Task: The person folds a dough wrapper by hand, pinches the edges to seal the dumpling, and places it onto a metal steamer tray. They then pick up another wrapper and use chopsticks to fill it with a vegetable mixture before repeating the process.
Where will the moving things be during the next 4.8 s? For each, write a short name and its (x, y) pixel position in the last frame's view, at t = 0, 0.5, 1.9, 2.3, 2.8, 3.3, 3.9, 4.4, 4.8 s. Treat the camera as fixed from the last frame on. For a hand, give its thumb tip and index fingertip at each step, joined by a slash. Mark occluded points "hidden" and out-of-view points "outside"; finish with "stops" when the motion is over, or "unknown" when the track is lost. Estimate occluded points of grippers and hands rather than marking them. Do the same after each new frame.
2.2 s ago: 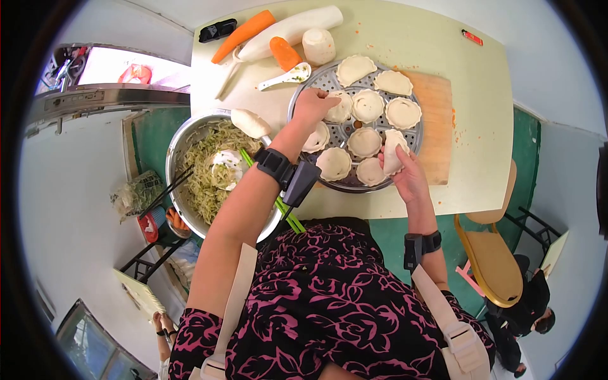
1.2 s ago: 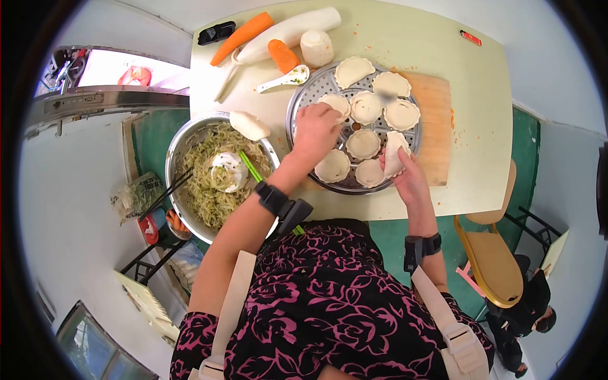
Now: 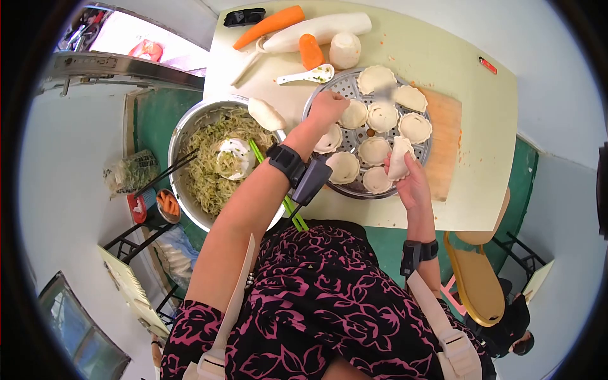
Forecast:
half-moon crimped dumpling: (400, 158) (348, 92) (318, 98) (317, 96) (316, 104) (322, 101) (319, 105) (320, 98) (319, 98)
left hand: (348, 105)/(343, 102) (302, 108)/(304, 104) (278, 126)/(284, 121) (279, 127)/(285, 121) (275, 132)/(281, 127) unknown
right hand: (409, 153)/(398, 147) (349, 107)/(348, 89) (319, 126)/(314, 99) (312, 129)/(314, 97) (323, 106)/(307, 94) (326, 104)/(315, 94) (318, 101)/(308, 94) (316, 131)/(319, 97) (310, 130)/(311, 100)

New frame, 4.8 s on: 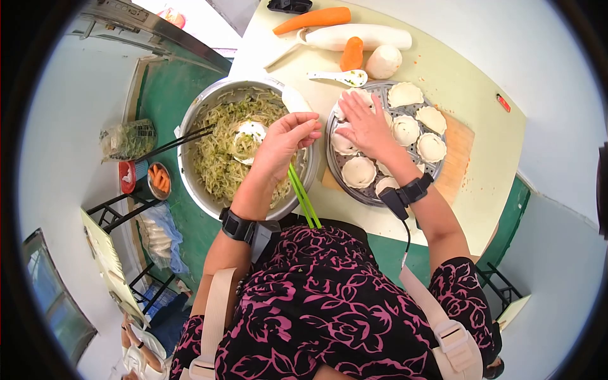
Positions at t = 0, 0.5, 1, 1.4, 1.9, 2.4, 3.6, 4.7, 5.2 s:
round dough wrapper: (295, 101) (295, 101) (288, 105) (293, 96) (329, 92) (217, 174) (209, 190) (230, 178) (236, 193)
left hand: (310, 121)/(317, 117) (248, 127)/(254, 120) (211, 166)/(215, 156) (202, 179)/(207, 170) (209, 179)/(220, 170) (198, 167)/(215, 158) (193, 175)/(204, 169) (224, 162)/(233, 151) (234, 176)/(243, 168)
right hand: (341, 129)/(346, 101) (341, 132)/(348, 102) (294, 123)/(294, 91) (293, 112)/(299, 95) (348, 83)/(338, 79) (212, 170)/(212, 154) (211, 181)/(213, 177) (239, 191)/(245, 190) (238, 192)/(249, 183)

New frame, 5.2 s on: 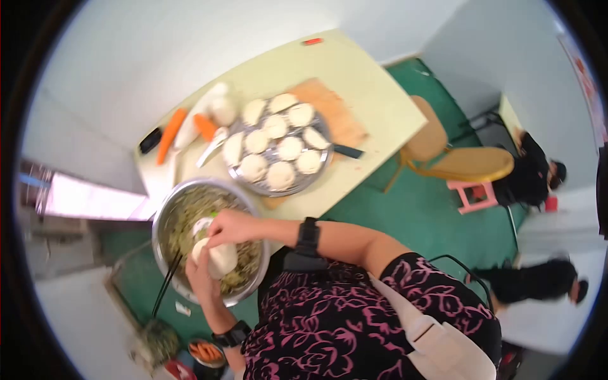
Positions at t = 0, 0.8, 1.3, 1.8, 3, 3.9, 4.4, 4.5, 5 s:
round dough wrapper: (216, 256) (206, 273) (201, 262) (200, 270) (201, 266) (212, 287) (204, 290) (199, 293) (199, 298)
left hand: (204, 246)/(207, 240) (190, 269)/(193, 262) (196, 268)/(191, 258) (196, 277)/(189, 264) (186, 270)/(190, 259) (182, 291)/(196, 261) (185, 291)/(189, 280) (182, 296)/(185, 284) (184, 304)/(185, 291)
right hand: (212, 249)/(215, 241) (193, 259)/(198, 260) (199, 254)/(204, 257) (193, 260)/(199, 263) (199, 252)/(203, 256) (196, 266)/(194, 262) (262, 220)/(247, 227) (261, 228)/(248, 235) (231, 240)/(227, 234)

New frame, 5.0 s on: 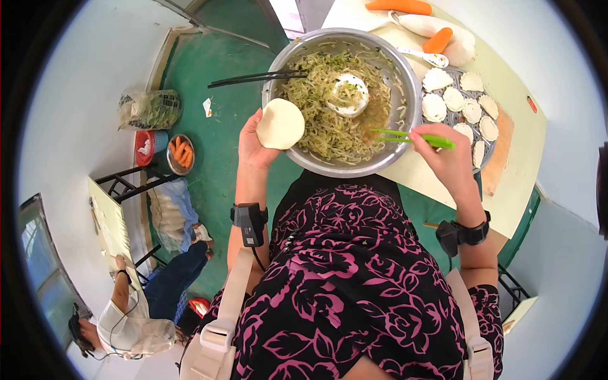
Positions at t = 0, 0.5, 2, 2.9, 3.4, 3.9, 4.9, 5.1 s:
round dough wrapper: (280, 124) (285, 129) (285, 128) (291, 122) (302, 119) (300, 117) (298, 118) (304, 122)
pair of green chopsticks: (414, 138) (410, 148) (395, 145) (387, 124) (384, 147) (378, 129) (401, 143) (402, 131)
left hand: (260, 112)/(275, 104) (265, 117)/(280, 108) (266, 118)/(280, 111) (267, 106)/(288, 99) (295, 107)/(304, 101) (292, 105)/(301, 100) (284, 105)/(295, 100) (292, 107)/(304, 102)
right hand: (412, 138)/(415, 130) (412, 151)/(408, 141) (411, 147)/(406, 142) (406, 134)/(401, 126) (393, 156)/(390, 148) (409, 128)/(402, 119) (431, 147)/(425, 144) (440, 140)/(434, 136)

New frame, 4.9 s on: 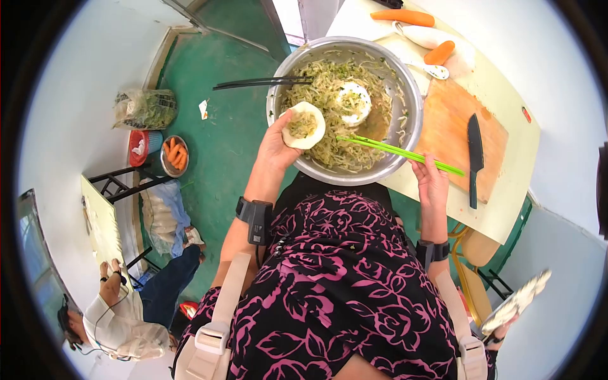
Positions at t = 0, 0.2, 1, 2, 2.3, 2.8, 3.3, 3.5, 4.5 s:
round dough wrapper: (303, 125) (309, 129) (321, 137) (315, 137) (317, 137) (318, 133) (322, 137) (323, 138) (339, 133)
pair of green chopsticks: (402, 153) (404, 142) (401, 148) (402, 147) (396, 147) (406, 154) (416, 157) (416, 133) (422, 95)
left hand: (290, 111)/(301, 107) (298, 114)/(310, 110) (315, 127)/(325, 116) (314, 135)/(322, 120) (314, 131)/(323, 118) (315, 126)/(321, 115) (320, 130)/(327, 118) (323, 129)/(328, 119) (337, 123)/(344, 115)
right hand: (431, 157)/(425, 154) (442, 152)/(436, 147) (435, 155)/(432, 147) (431, 150)/(429, 143) (426, 148)/(422, 142) (416, 156)/(417, 152) (426, 162)/(426, 155) (428, 145)/(430, 138) (449, 95)/(447, 97)

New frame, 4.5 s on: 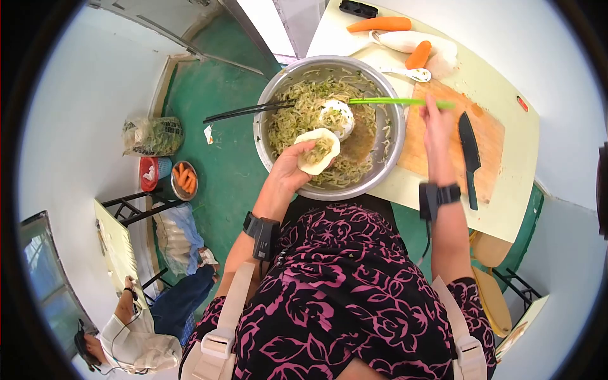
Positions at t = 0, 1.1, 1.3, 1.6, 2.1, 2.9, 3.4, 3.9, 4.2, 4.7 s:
round dough wrapper: (317, 151) (331, 147) (327, 147) (326, 148) (324, 145) (321, 142) (326, 140) (321, 140) (323, 141) (319, 137)
pair of green chopsticks: (401, 102) (388, 120) stops
left hand: (313, 142)/(322, 133) (326, 138)/(337, 129) (324, 139)/(335, 128) (324, 139)/(333, 129) (322, 136)/(331, 126) (326, 135)/(332, 123) (321, 130)/(333, 119) (325, 133)/(332, 123) (327, 137)/(333, 124) (322, 131)/(329, 123)
right hand: (427, 98)/(426, 100) (352, 155)/(349, 133) (349, 150)/(347, 136) (352, 146)/(351, 137) (344, 150)/(338, 128) (341, 141)/(340, 131) (343, 147)/(334, 121) (344, 140)/(342, 130) (339, 146)/(335, 122) (339, 138)/(339, 128)

